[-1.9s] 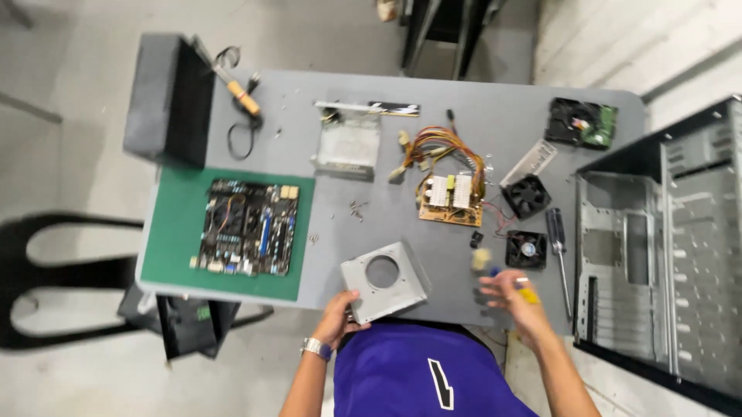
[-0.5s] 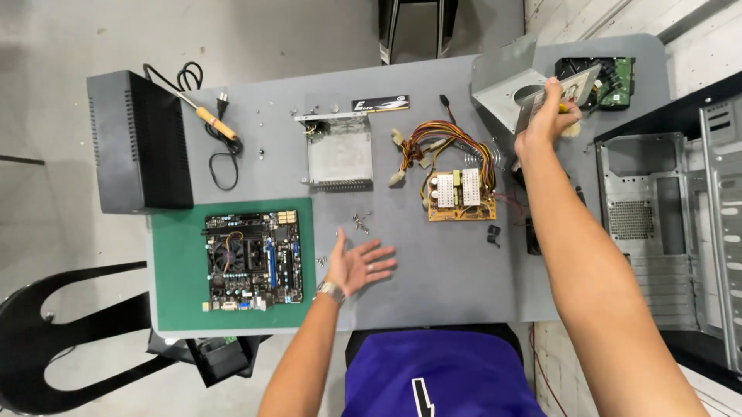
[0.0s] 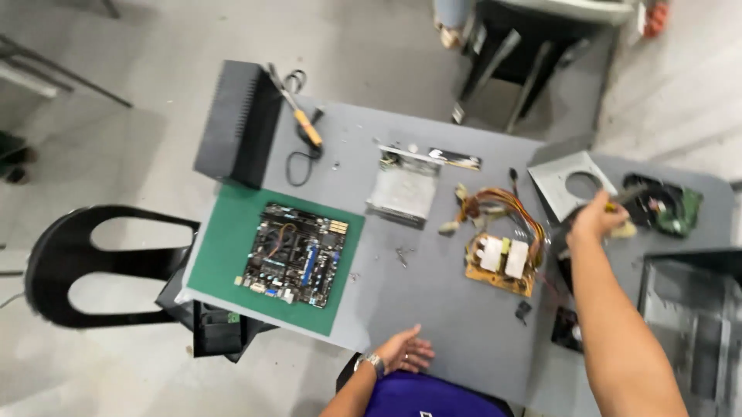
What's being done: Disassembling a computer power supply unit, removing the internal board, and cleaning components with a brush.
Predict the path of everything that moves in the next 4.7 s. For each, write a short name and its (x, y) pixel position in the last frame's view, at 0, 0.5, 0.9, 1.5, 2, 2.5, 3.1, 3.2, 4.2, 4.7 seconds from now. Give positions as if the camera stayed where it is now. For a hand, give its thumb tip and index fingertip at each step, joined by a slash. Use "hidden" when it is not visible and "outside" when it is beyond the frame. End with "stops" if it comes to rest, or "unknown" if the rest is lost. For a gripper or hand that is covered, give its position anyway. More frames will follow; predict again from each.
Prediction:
blue and yellow paintbrush: (617, 217) (634, 214) (468, 321) (465, 310) (461, 320) (453, 306) (448, 313) (448, 313) (436, 312) (425, 320)
left hand: (417, 323)/(429, 344) (405, 325)/(415, 340) (406, 324)/(416, 338) (402, 325)/(412, 335) (348, 307)/(353, 308) (278, 291)/(278, 296) (270, 290)/(273, 292) (268, 292)/(271, 300) (255, 262)/(255, 261) (266, 237)/(266, 250)
right hand: (606, 191)/(612, 203) (604, 213)/(621, 208) (462, 326)/(461, 320) (461, 311)/(468, 325) (456, 332)/(467, 336) (450, 325)/(458, 314) (446, 335)/(456, 325) (444, 336)/(452, 328) (430, 333)/(431, 332) (425, 342)/(423, 341)

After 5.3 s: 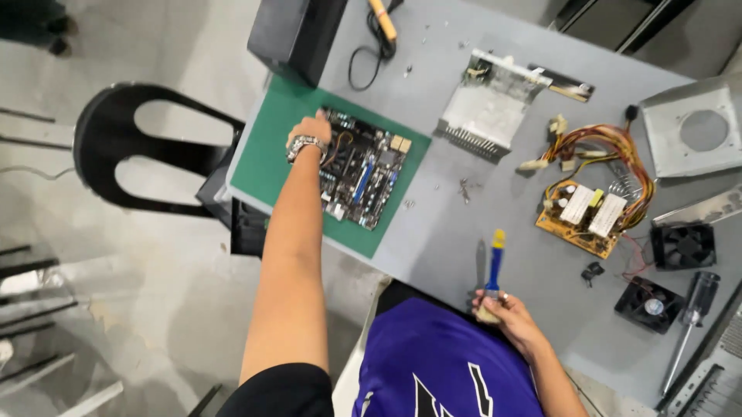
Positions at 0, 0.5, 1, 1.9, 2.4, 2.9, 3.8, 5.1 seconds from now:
blue and yellow paintbrush: (493, 276) (490, 269) (483, 262) (459, 256) (455, 260) (454, 257) (440, 254) (423, 245)
left hand: (320, 110)/(310, 127) (343, 169)/(337, 171) (353, 118)/(348, 124) (318, 132)/(299, 147) (355, 170)/(355, 163) (356, 162)/(355, 163) (360, 168)/(352, 154) (326, 175)/(352, 135)
right hand: (485, 302)/(477, 294) (480, 293)/(471, 288) (478, 277)/(469, 283) (447, 267)/(438, 269) (436, 267)/(435, 264) (439, 264)/(431, 263) (418, 261)/(414, 256) (397, 252)/(398, 251)

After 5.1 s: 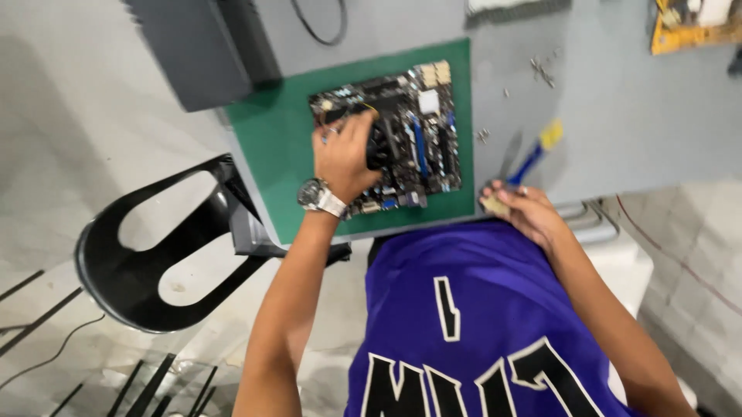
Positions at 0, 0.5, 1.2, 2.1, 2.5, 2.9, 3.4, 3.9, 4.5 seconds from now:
blue and yellow paintbrush: (523, 168) (517, 156) (524, 154) (549, 152) (557, 145) (597, 145) (623, 144) (622, 139) (638, 136)
black CPU cooler fan with heatsink: (374, 141) (371, 152) (340, 119) (401, 31) stops
left hand: (371, 172)/(374, 111) (371, 177)/(375, 119) (349, 152)/(334, 84) (405, 104)/(400, 78) (420, 214)/(417, 208) (402, 209)/(409, 201) (397, 190)/(399, 191) (396, 185)/(399, 190) (404, 199)/(405, 202)
right hand: (498, 193)/(498, 190) (507, 182)/(497, 179) (515, 180)/(502, 178) (531, 182)/(519, 175) (554, 180)/(539, 175) (606, 166)/(596, 175) (619, 179)/(603, 176) (627, 161)/(612, 167) (627, 167)/(612, 166)

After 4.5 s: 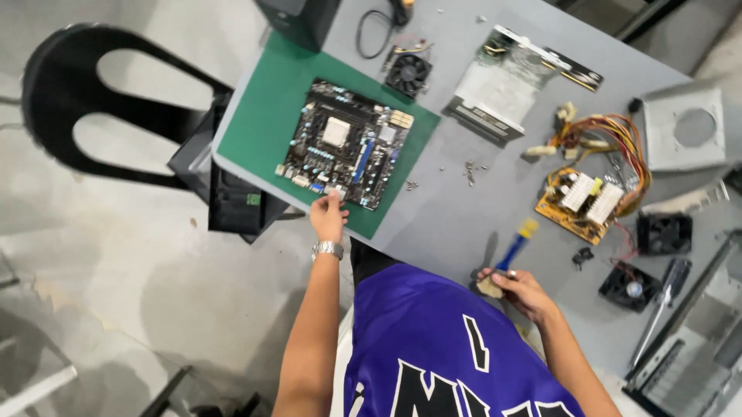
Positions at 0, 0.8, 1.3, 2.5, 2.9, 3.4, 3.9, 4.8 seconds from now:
blue and yellow paintbrush: (508, 257) (515, 270) (519, 273) (514, 257) (504, 243) (496, 238) (498, 248) (503, 253)
black CPU cooler fan with heatsink: (408, 74) (408, 74) (408, 74) (408, 74) (408, 74) (408, 74) (408, 74) (388, 63)
left hand: (334, 192)/(333, 199) (465, 136)/(476, 104) (463, 107)/(463, 109) (446, 214)/(453, 202) (387, 212)/(373, 191) (366, 203)/(340, 184) (391, 99)/(371, 75) (397, 89)/(369, 42)
right hand: (490, 274)/(483, 272) (494, 281)/(493, 291) (499, 286)/(492, 283) (494, 276)/(490, 274) (494, 260)/(483, 261) (482, 266)/(477, 258) (486, 273)/(478, 267) (496, 274)/(497, 273)

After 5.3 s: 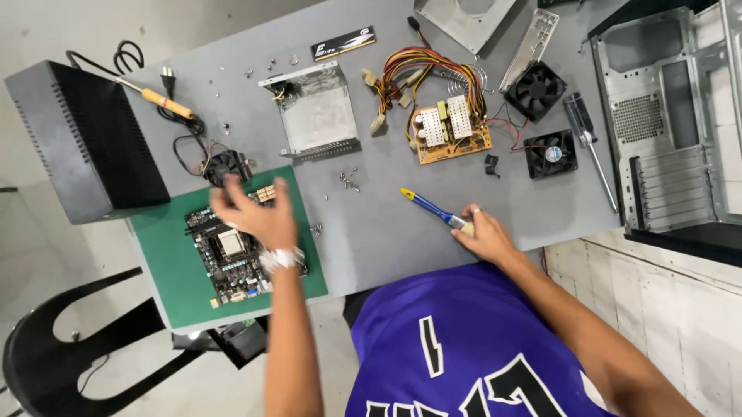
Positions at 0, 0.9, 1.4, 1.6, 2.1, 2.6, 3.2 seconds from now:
blue and yellow paintbrush: (441, 213) (469, 202) (524, 195) (531, 197) (533, 213) (517, 215) (495, 185)
power supply circuit board with coloured wires: (450, 129) (460, 127) (447, 149) (445, 163) (450, 180) (449, 174) (450, 181)
left hand: (282, 180)/(233, 174) (452, 152)/(442, 106) (433, 171)/(426, 129) (426, 185)/(422, 146) (433, 203)/(426, 167) (427, 195)/(408, 174) (452, 196)/(435, 165)
right hand: (453, 233)/(464, 216) (492, 224)/(498, 208) (541, 222)/(548, 204) (555, 221)/(558, 201) (570, 184)/(574, 167) (519, 225)/(520, 210) (484, 185)/(482, 185)

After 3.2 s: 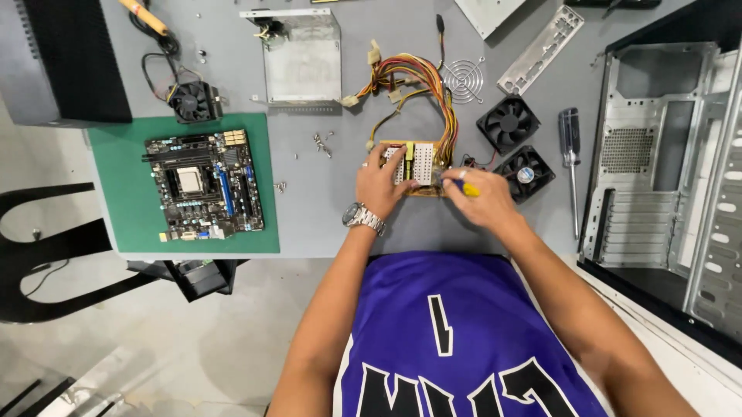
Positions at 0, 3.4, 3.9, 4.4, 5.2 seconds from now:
blue and yellow paintbrush: (454, 182) (453, 192) (440, 217) (410, 215) (406, 215)
right hand: (445, 179)/(444, 178) (446, 194)/(445, 190) (435, 225)/(434, 221) (407, 221)/(405, 214) (401, 211)/(405, 203)

